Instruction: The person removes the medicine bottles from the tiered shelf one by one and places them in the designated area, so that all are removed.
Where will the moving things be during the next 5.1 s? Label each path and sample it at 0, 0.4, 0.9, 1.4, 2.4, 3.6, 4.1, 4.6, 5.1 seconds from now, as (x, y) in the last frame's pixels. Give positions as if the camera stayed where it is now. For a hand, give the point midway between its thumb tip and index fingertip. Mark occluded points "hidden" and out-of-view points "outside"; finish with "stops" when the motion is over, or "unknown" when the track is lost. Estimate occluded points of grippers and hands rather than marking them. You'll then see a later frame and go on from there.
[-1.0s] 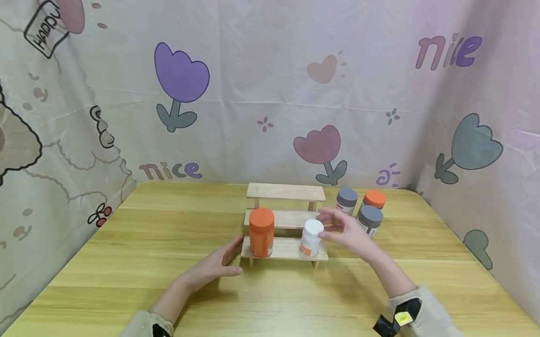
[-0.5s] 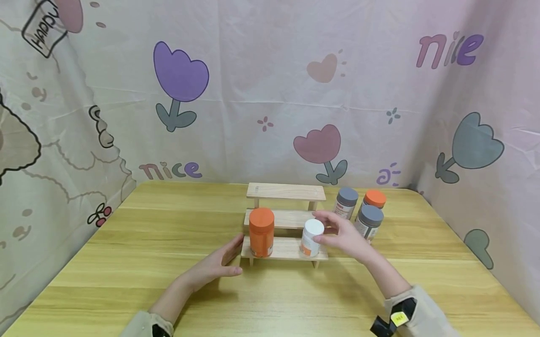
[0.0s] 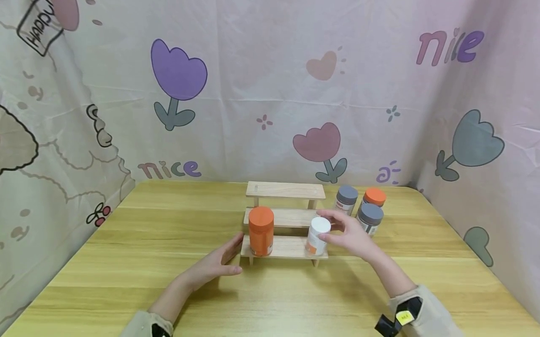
small white medicine bottle: (318, 236) (334, 235) (354, 238) (355, 248) stops
right hand: (314, 226) (330, 225) (348, 228) (351, 239) (353, 240) (338, 217) (309, 217) (277, 219) (257, 221)

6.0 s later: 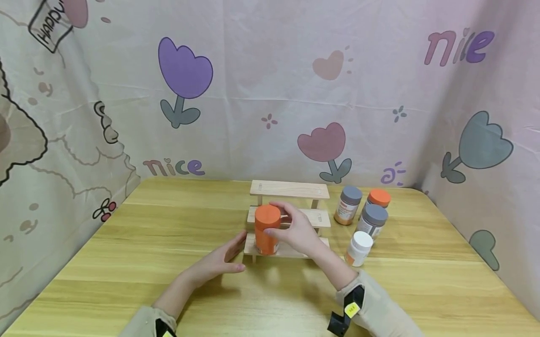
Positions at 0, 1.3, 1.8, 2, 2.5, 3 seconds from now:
large orange medicine bottle: (267, 230) (349, 204) (391, 211) (404, 218) (410, 238) hidden
right hand: (261, 217) (353, 188) (395, 196) (410, 203) (417, 224) unknown

